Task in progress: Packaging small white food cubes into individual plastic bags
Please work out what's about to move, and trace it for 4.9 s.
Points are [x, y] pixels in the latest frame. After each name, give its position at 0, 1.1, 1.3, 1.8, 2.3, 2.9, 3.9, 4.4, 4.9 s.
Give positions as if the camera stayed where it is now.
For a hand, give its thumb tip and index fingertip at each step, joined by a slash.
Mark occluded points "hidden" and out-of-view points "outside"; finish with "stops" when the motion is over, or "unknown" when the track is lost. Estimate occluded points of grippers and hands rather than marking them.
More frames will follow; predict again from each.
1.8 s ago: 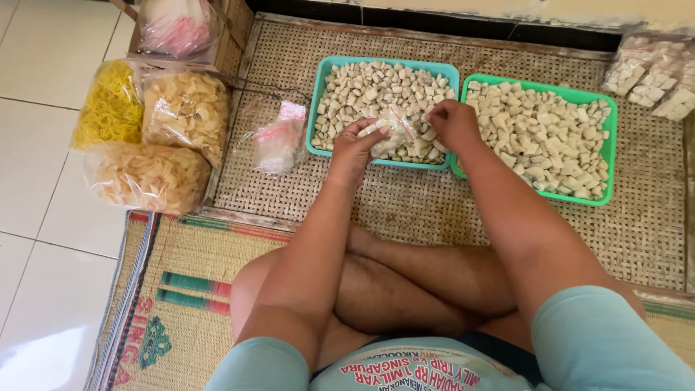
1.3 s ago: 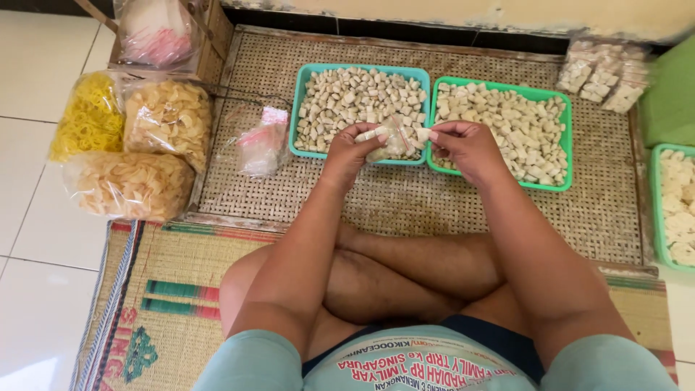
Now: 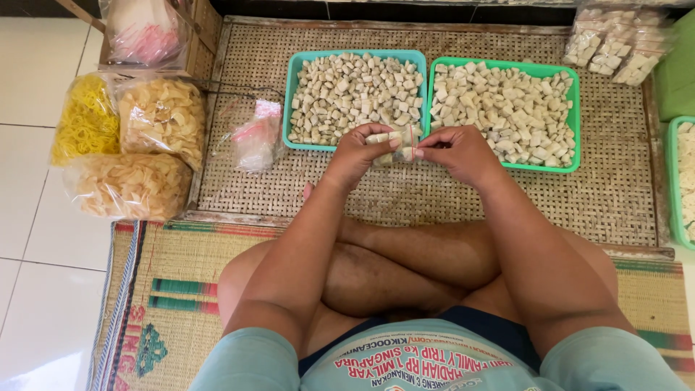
left hand: [398, 144]/[391, 131] [406, 160]/[399, 132] [403, 151]/[396, 130] [403, 147]/[400, 137] [400, 143]/[399, 142] [402, 164]/[400, 148] [408, 148]/[404, 146] stops

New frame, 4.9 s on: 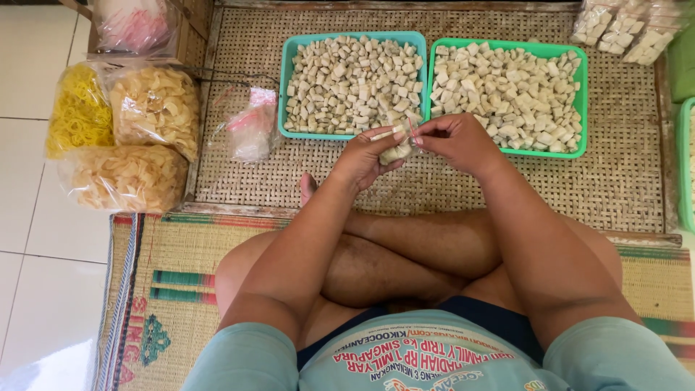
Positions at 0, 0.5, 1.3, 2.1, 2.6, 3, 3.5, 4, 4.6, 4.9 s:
small clear zip bag of white cubes: [395, 143] [393, 143] [347, 98] [379, 116] [390, 129] [392, 130] [391, 134] [368, 114] stops
small white food cube: hidden hidden hidden [421, 100] [412, 123] [413, 124] [411, 131] [416, 112] hidden hidden
left hand: [404, 134]/[399, 129] [399, 134]/[397, 129] [325, 89]/[333, 89] [364, 106]/[367, 103] [382, 118]/[384, 115] [385, 120]/[388, 117] [385, 120]/[391, 119] [353, 103]/[359, 100] [358, 109]/[364, 104] [358, 110]/[363, 105]
right hand: [415, 143]/[413, 132] [415, 144]/[413, 133] [410, 110]/[405, 100] [430, 101]/[426, 92] [419, 129]/[418, 119] [420, 127]/[420, 118] [417, 131]/[416, 123] [420, 109]/[424, 108] [422, 115]/[416, 107] [417, 108]/[418, 100]

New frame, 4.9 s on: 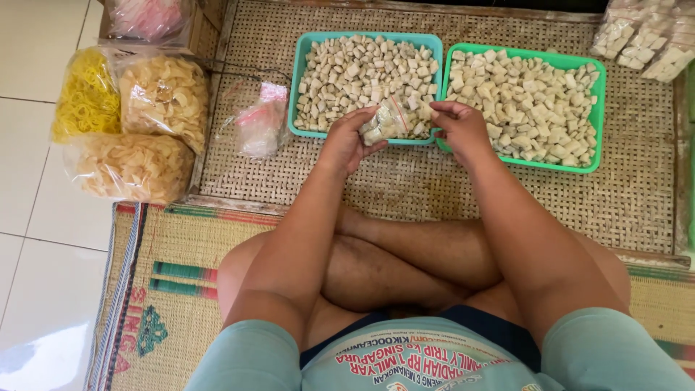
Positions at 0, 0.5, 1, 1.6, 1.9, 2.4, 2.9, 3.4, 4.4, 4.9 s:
small clear zip bag of white cubes: [386, 122] [375, 116] [360, 101] [352, 97] [356, 98] [352, 96] [352, 96] [350, 93] [356, 97] [402, 125]
small white food cube: hidden hidden hidden hidden hidden hidden hidden hidden [386, 102] [426, 118]
left hand: [373, 113]/[378, 107] [361, 105]/[365, 101] [340, 93]/[346, 88] [336, 90]/[342, 83] [338, 89]/[344, 83] [335, 88]/[342, 81] [335, 87]/[342, 80] [333, 86]/[339, 78] [340, 88]/[344, 82] [388, 113]/[393, 109]
right hand: [432, 113]/[434, 105] [430, 118]/[431, 110] [406, 131]/[404, 117] [375, 128]/[369, 116] [392, 111]/[387, 107] [404, 96]/[406, 89] [378, 126]/[374, 123] [355, 130]/[355, 130] [383, 102]/[384, 99] [432, 124]/[434, 111]

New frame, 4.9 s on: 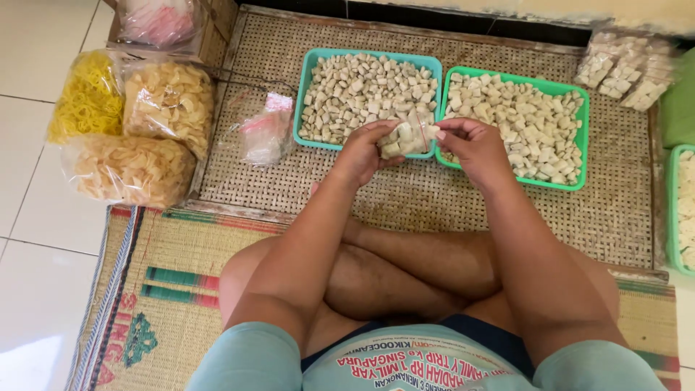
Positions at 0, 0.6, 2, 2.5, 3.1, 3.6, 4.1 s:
small clear zip bag of white cubes: [407, 137] [411, 144] [409, 162] [410, 158] [409, 168] [406, 178] [363, 127]
left hand: [394, 125]/[398, 122] [406, 136]/[408, 130] [417, 146]/[411, 146] [419, 153]/[412, 143] [423, 164]/[414, 160] [419, 172]/[416, 170] [358, 105]/[365, 113]
right hand: [437, 137]/[439, 126] [432, 141]/[435, 133] [426, 158]/[425, 151] [425, 154]/[425, 152] [428, 171]/[421, 160] [428, 172]/[418, 167] [419, 131]/[416, 124]

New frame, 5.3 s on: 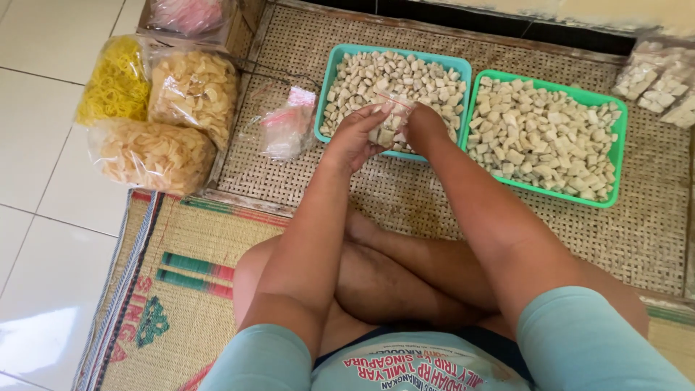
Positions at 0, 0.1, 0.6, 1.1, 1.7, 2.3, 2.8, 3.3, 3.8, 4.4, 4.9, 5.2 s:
small clear zip bag of white cubes: [390, 121] [387, 117] [389, 118] [438, 167] [440, 178] [438, 180] [442, 181] [441, 181] [439, 181] [439, 191] stops
small white food cube: hidden hidden hidden [465, 154] [454, 164] hidden hidden hidden hidden hidden hidden hidden
left hand: [389, 109]/[391, 108] [387, 109]/[386, 106] [383, 102]/[390, 103] [442, 153]/[444, 149] [448, 163]/[449, 161] [445, 158]/[450, 162] [436, 182]/[448, 163] [446, 178]/[450, 164] [441, 183]/[442, 166] [450, 199]/[449, 186] [454, 192]/[450, 184] [455, 182]/[448, 186]
right hand: [402, 131]/[409, 120] [401, 130]/[402, 123] [408, 118]/[407, 118] [474, 161]/[473, 150] [455, 168]/[457, 160] [451, 187]/[452, 175] [460, 181]/[463, 169] [459, 184]/[461, 175] [455, 185]/[456, 179] [458, 190]/[459, 181] [464, 191]/[461, 185] [466, 194]/[460, 189]

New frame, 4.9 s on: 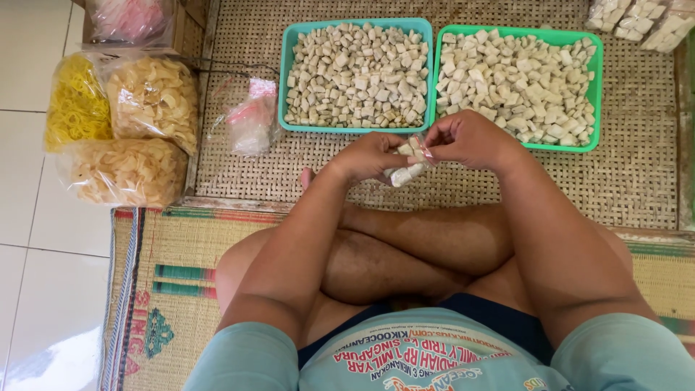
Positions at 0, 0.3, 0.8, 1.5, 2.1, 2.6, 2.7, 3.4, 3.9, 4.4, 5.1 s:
small clear zip bag of white cubes: [407, 162] [406, 163] [404, 165] [406, 164] [401, 159] [404, 158] [404, 158] [404, 151] [420, 135] [596, 66] [626, 46]
left hand: [417, 159]/[415, 152] [416, 149]/[413, 154] [416, 142]/[415, 144] [415, 144]/[414, 142] [409, 132]/[409, 134] [417, 138]/[414, 133] [414, 136]/[412, 133] [411, 126]/[410, 123] [405, 118]/[409, 116] [398, 168]/[388, 181] [397, 143]/[388, 168]
right hand: [427, 156]/[423, 151] [428, 159]/[421, 155] [429, 163]/[420, 155] [425, 158]/[418, 146] [416, 151]/[413, 139] [416, 153]/[415, 139] [418, 150]/[419, 138] [414, 135]/[414, 122] [430, 123]/[431, 117] [621, 57]/[619, 47] [651, 35]/[644, 33]

